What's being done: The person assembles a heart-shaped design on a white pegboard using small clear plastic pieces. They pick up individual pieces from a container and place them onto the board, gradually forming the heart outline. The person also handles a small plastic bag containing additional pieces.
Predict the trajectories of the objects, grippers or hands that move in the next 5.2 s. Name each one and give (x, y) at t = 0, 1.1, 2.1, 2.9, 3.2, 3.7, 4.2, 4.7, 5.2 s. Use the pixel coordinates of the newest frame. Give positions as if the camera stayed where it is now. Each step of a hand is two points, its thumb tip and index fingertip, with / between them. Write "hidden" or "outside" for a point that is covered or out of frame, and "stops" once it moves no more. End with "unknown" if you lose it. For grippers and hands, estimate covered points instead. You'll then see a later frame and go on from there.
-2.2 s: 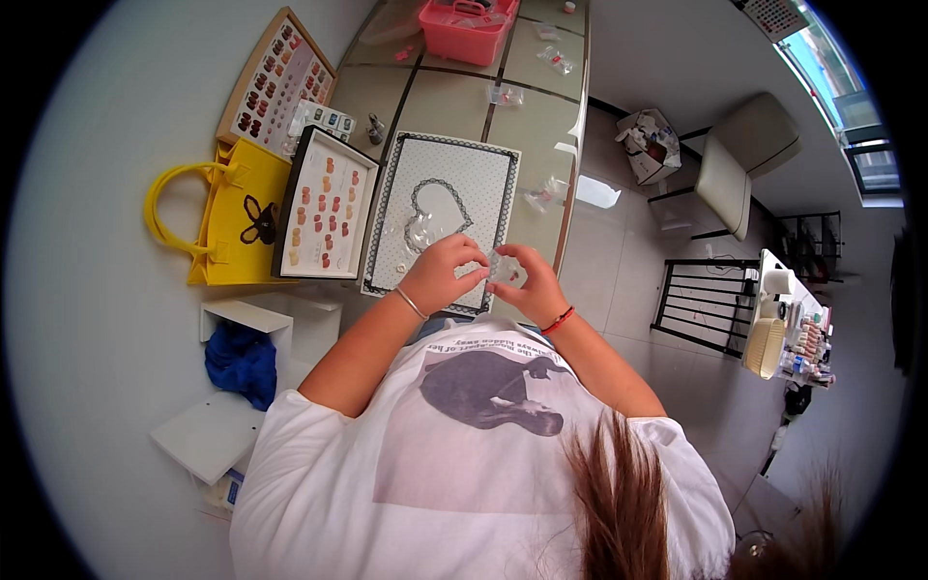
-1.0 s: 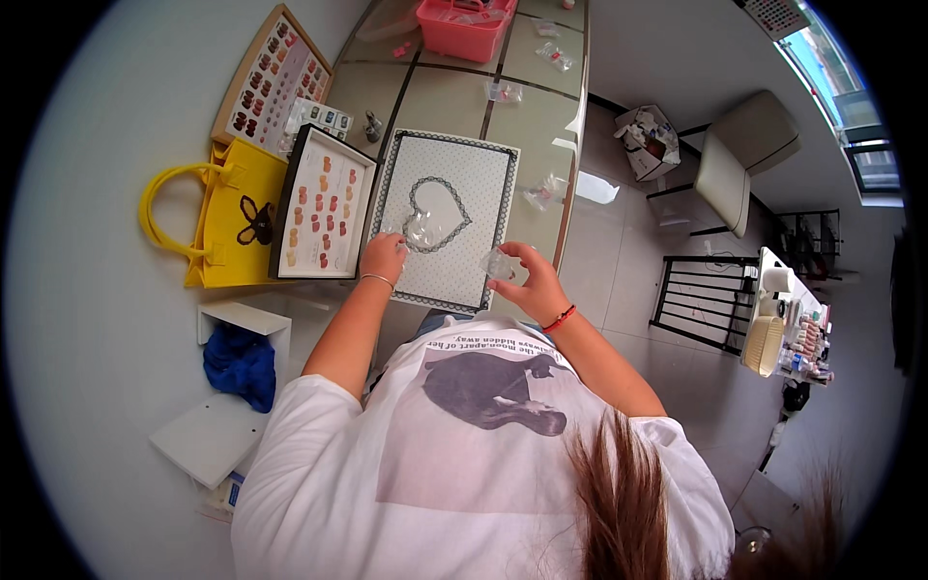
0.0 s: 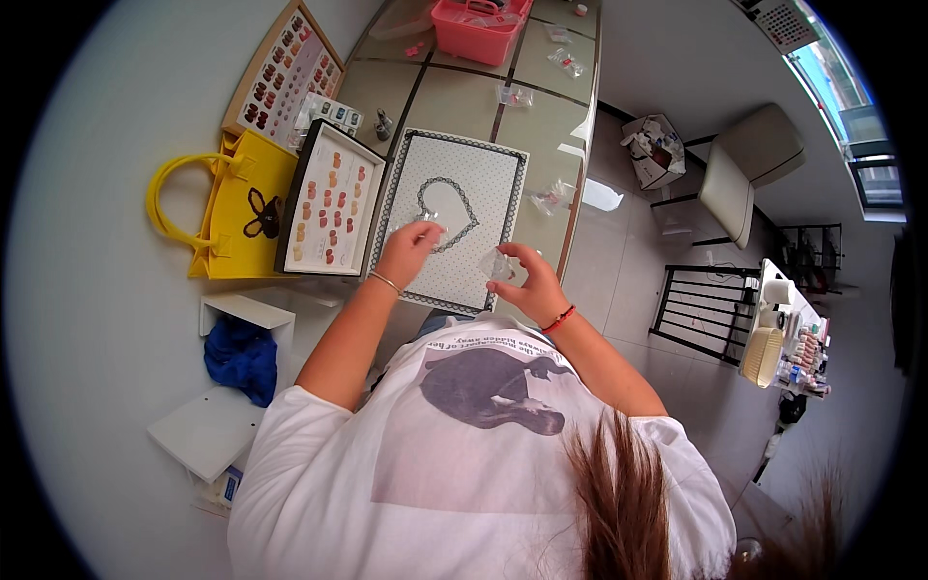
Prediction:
left hand: (437, 236)/(439, 232) (474, 259)/(471, 252) (413, 248)/(407, 244) (470, 264)/(475, 254) (441, 243)/(446, 234) (410, 241)/(407, 236) (459, 255)/(461, 247) (435, 241)/(433, 232) (425, 265)/(424, 253)

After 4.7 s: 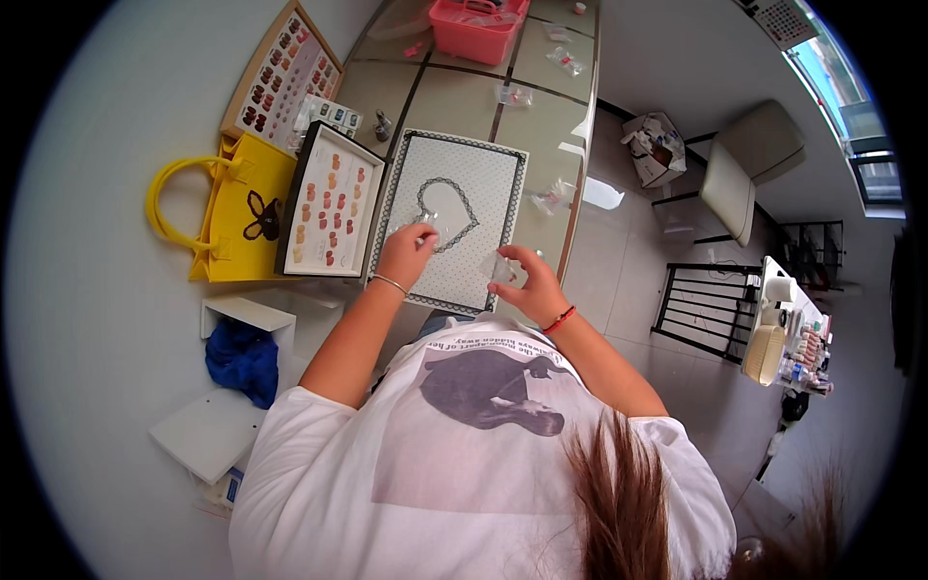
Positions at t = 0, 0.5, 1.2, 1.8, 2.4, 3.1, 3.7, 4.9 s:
small clear plastic bag: (499, 268) (505, 272) (501, 270) (504, 272) (506, 270) (502, 274) (504, 275) (524, 293)
left hand: (436, 242)/(434, 232) (426, 265)/(425, 253) (481, 266)/(484, 260) (398, 240)/(397, 225) (396, 238)/(396, 236) (479, 285)/(485, 274) (417, 237)/(421, 229) (495, 289)/(496, 284)
right hand: (491, 288)/(501, 254) (496, 289)/(505, 256) (493, 288)/(503, 256) (494, 290)/(503, 258) (493, 288)/(502, 255) (489, 292)/(497, 259) (492, 293)/(499, 260) (510, 309)/(522, 276)

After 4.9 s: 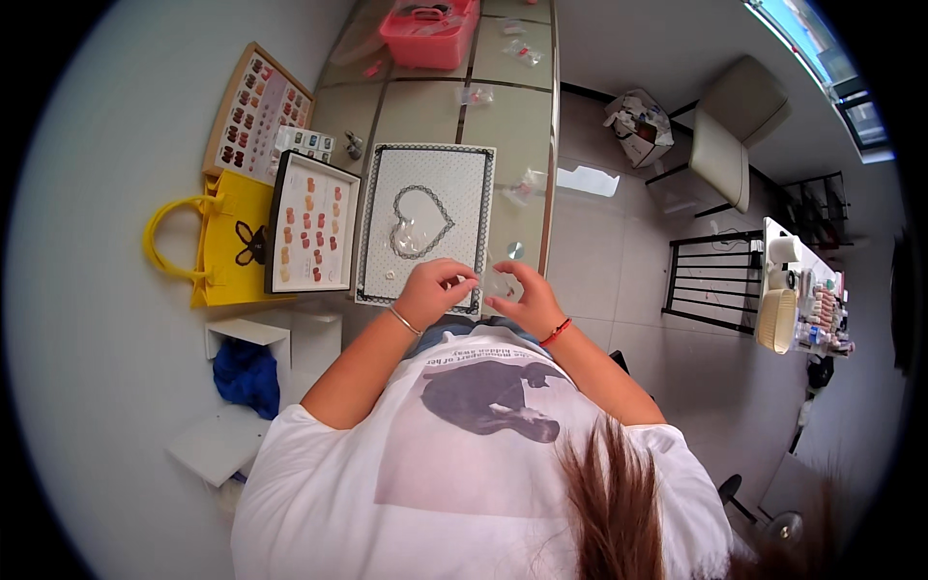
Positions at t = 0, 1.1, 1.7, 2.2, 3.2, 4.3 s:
small clear plastic bag: (500, 284) (526, 292) (519, 276) (508, 271) (521, 274) (513, 278)
left hand: (470, 284)/(471, 279) (407, 262)/(405, 250) (414, 255)/(414, 253) (487, 270)/(488, 255) (448, 264)/(447, 257) (403, 262)/(399, 253)
right hand: (488, 302)/(497, 268) (516, 307)/(520, 276) (509, 293)/(516, 264) (498, 289)/(505, 259) (510, 289)/(516, 261) (501, 292)/(507, 264)

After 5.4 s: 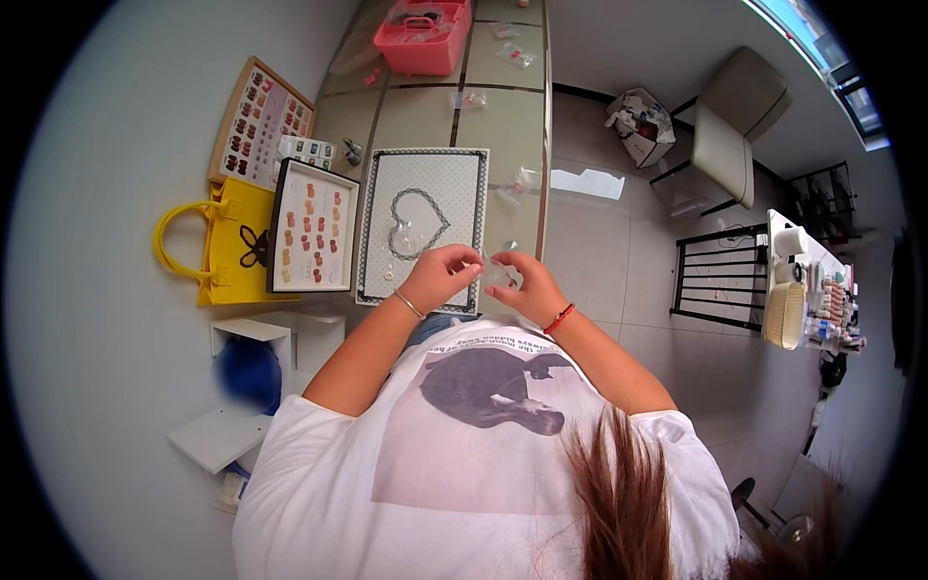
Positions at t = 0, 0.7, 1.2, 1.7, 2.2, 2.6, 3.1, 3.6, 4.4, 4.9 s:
small clear plastic bag: (499, 274) (515, 259) (514, 255) (508, 258) (501, 260) stops
left hand: (478, 270)/(480, 265) (424, 260)/(426, 252) (394, 265)/(386, 260) (430, 253)/(429, 249) (477, 264)/(481, 255) (388, 251)/(384, 239) (388, 254)/(385, 253) (476, 261)/(478, 254) (390, 259)/(386, 253) (445, 254)/(445, 247)
right hand: (486, 292)/(494, 261) (501, 274)/(514, 246) (501, 270)/(510, 243) (497, 275)/(505, 244) stops

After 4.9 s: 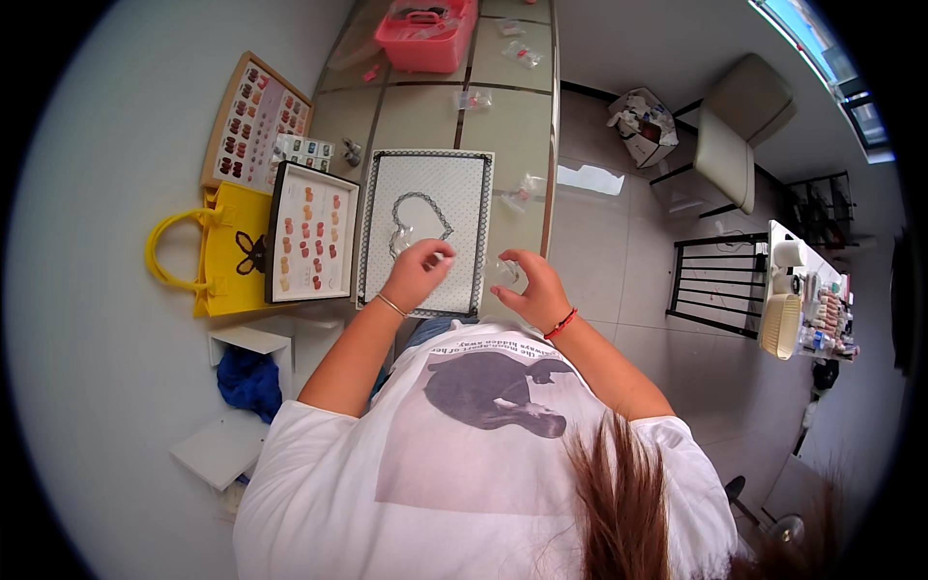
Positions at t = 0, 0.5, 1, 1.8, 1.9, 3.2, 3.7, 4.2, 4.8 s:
left hand: (449, 263)/(449, 257) (427, 251)/(424, 245) (398, 267)/(393, 260) (444, 264)/(444, 254) (471, 279)/(474, 266) (451, 267)/(450, 262) (427, 257)/(426, 250) (412, 269)/(407, 265) (456, 273)/(454, 267)

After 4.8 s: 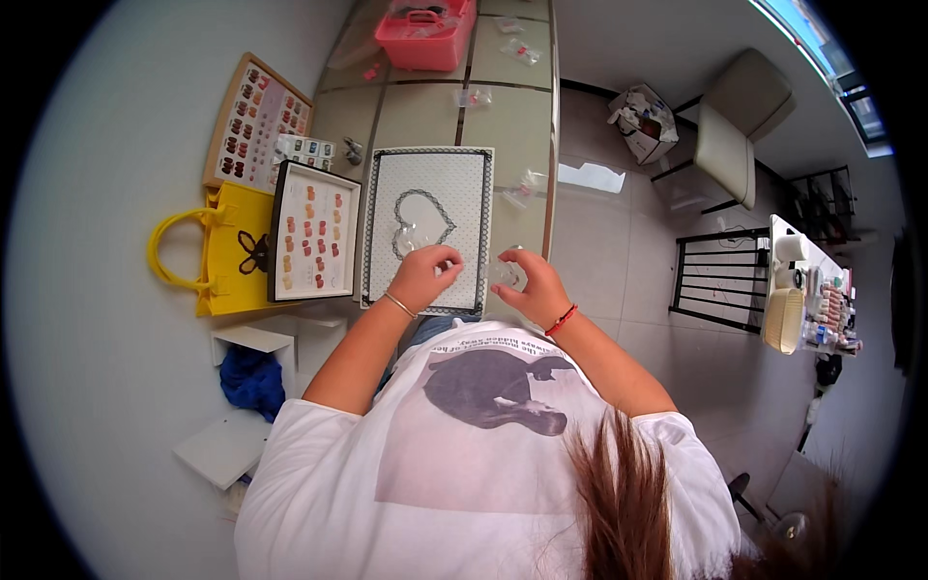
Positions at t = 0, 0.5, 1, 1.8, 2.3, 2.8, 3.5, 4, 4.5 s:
left hand: (458, 270)/(457, 264) (434, 255)/(434, 248) (417, 275)/(414, 270) (478, 268)/(477, 262) (392, 253)/(389, 237) (415, 271)/(413, 268) (479, 276)/(479, 265) (410, 264)/(408, 243) (417, 270)/(418, 265)

